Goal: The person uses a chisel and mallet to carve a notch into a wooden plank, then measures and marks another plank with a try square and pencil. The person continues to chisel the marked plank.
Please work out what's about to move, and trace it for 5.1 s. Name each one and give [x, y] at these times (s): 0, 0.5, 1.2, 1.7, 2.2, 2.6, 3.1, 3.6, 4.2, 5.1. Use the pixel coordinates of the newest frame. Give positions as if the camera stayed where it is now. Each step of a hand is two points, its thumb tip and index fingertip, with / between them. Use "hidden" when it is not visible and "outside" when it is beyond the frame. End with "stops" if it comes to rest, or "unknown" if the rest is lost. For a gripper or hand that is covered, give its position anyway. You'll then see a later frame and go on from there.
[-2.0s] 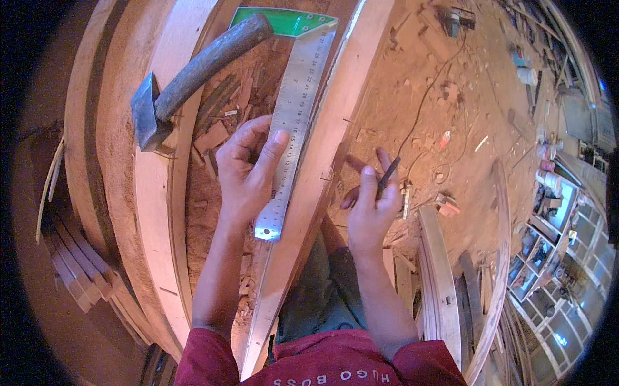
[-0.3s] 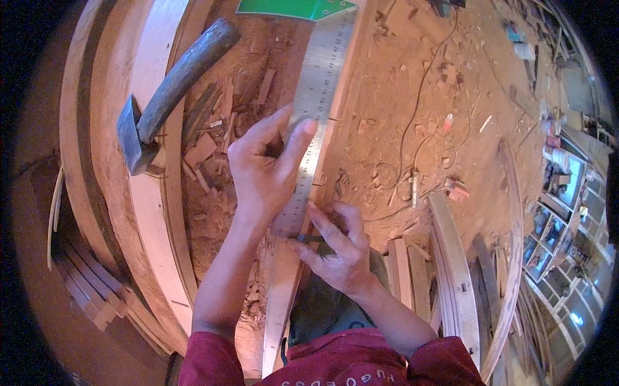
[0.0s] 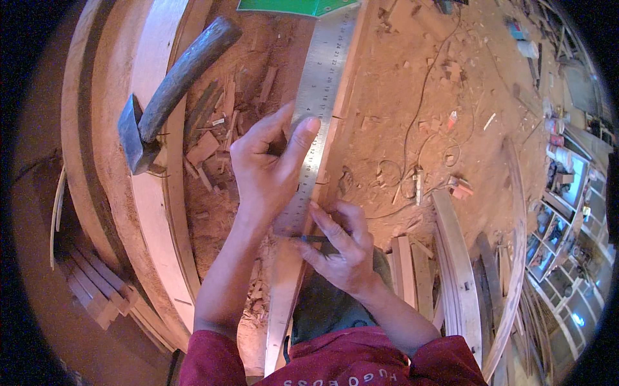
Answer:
dark pencil: [314, 238] [313, 239] [312, 240] [315, 240] [314, 240] [315, 240] [312, 239] [313, 239] [313, 239] [422, 194]
right hand: [296, 246]/[310, 205] [296, 247]/[308, 207] [296, 247]/[307, 207] [301, 245]/[311, 207] [299, 246]/[310, 208] [299, 246]/[310, 208] [297, 247]/[307, 208] [297, 248]/[306, 209] [301, 246]/[310, 208] [422, 173]/[389, 153]

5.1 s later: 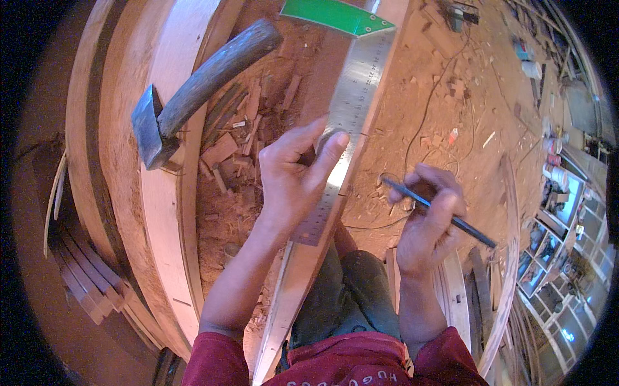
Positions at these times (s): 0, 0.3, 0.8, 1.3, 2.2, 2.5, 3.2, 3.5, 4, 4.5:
dark pencil: [438, 211] [406, 193] [390, 195] [385, 208] [379, 208] [370, 242] [359, 255] [390, 172] [383, 246] [409, 186]
right hand: [441, 193]/[410, 172] [377, 170]/[384, 156] [368, 170]/[374, 160] [364, 184]/[370, 174] [363, 179]/[367, 168] [353, 212]/[357, 201] [343, 233]/[347, 221] [353, 189]/[354, 181] [356, 219]/[362, 215] [365, 186]/[371, 184]

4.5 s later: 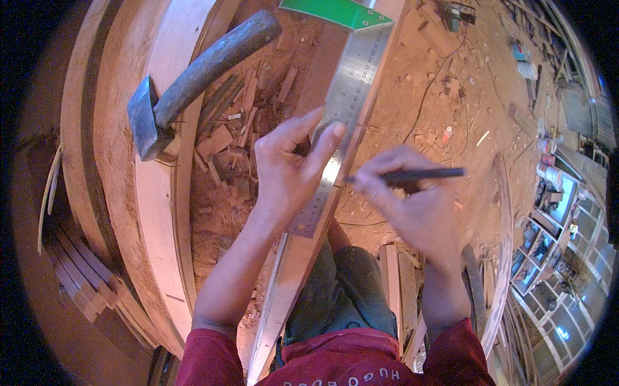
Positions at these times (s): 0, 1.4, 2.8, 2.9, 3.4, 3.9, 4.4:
steel try square with green handle: [342, 107] [422, 223] [423, 130] [430, 130] [462, 107] [440, 84] [406, 14]
dark pencil: [406, 176] [425, 245] [402, 176] [409, 176] [460, 93] [441, 80] [405, 39]
long notched wooden plank: [344, 165] [307, 155] [332, 197] [335, 197] [342, 175] [333, 176] [322, 174]
left hand: [339, 129]/[330, 108] [304, 272]/[268, 248] [301, 298]/[264, 282] [303, 300]/[265, 280] [313, 315]/[273, 262] [321, 318]/[283, 291] [289, 316]/[266, 293]
right hand: [363, 175]/[368, 174] [415, 251]/[420, 240] [404, 134]/[400, 141] [407, 135]/[408, 141] [427, 84]/[428, 86] [397, 80]/[413, 88] [349, 51]/[398, 53]

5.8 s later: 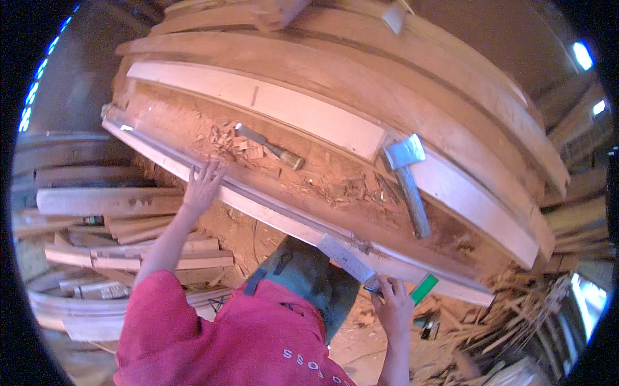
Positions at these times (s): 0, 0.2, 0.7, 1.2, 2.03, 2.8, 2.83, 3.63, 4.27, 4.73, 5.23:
steel try square with green handle: [366, 276] [377, 270] [374, 297] [378, 267] stops
dark pencil: [373, 289] [387, 288] [400, 323] [407, 286] [415, 293] stops
long notched wooden plank: [295, 225] [321, 230] stops
left hand: [209, 188]/[224, 165] [254, 233]/[247, 211] [340, 292]/[342, 277] [353, 254]/[339, 255] stops
right hand: [375, 297]/[380, 276] [388, 294]/[389, 273] [405, 311]/[395, 296] [407, 291]/[402, 269] [411, 289]/[407, 270] stops

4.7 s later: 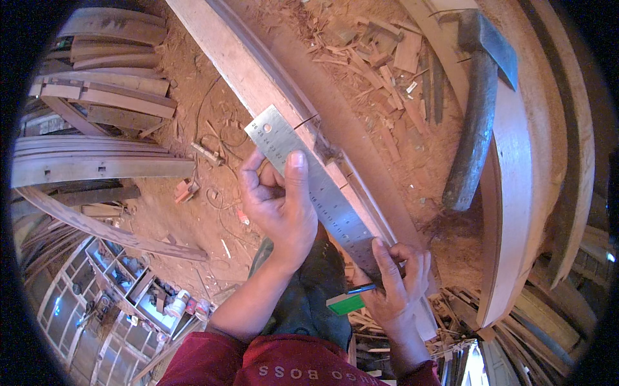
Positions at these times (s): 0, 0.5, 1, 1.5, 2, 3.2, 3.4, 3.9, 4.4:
dark pencil: [363, 289] [364, 288] [365, 288] [365, 288] [369, 273] [355, 181] [370, 203] [365, 207] [391, 240]
left hand: [294, 158]/[275, 145] [295, 155]/[270, 142] [295, 156]/[269, 143] [298, 157]/[271, 144] [301, 155]/[271, 144] stops
right hand: [360, 269]/[375, 238] [358, 267]/[375, 239] [360, 269]/[376, 239] [359, 268]/[377, 239] [364, 272]/[381, 244] [332, 172]/[335, 158] [349, 194]/[353, 182] [351, 206]/[355, 195] [372, 229]/[376, 219]

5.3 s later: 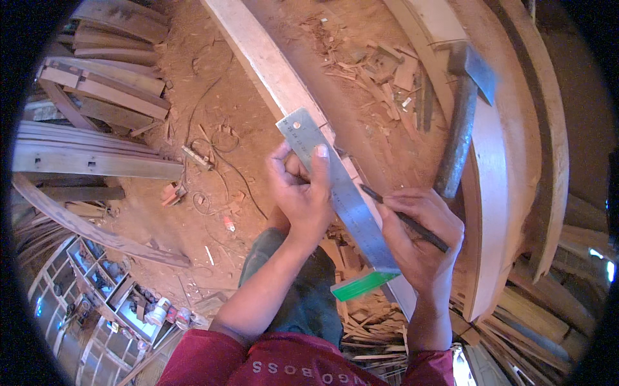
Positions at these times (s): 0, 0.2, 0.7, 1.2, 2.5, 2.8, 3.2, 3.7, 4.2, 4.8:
steel try square with green handle: [347, 200] [357, 220] [289, 383] outside outside outside outside outside outside outside
dark pencil: [404, 218] [456, 258] [348, 340] [357, 337] [413, 20] [399, 47] [372, 96] [344, 149] [366, 35] outside
hatchet-shaped mallet with dark handle: [464, 112] [464, 112] [464, 112] [464, 112] [464, 112] [454, 108] [356, 27] [339, 12] outside hidden
left hand: [321, 152]/[296, 141] [318, 148]/[298, 139] [206, 237]/[204, 225] [188, 239]/[195, 198] [180, 13]/[197, 3] outside outside outside outside unknown
right hand: [387, 211]/[392, 203] [438, 239]/[435, 230] [331, 350]/[352, 320] [334, 345]/[367, 316] [394, 16]/[430, 21] [421, 136]/[447, 147] [335, 87]/[361, 78] [331, 62]/[356, 50] [274, 18]/[311, 24] outside

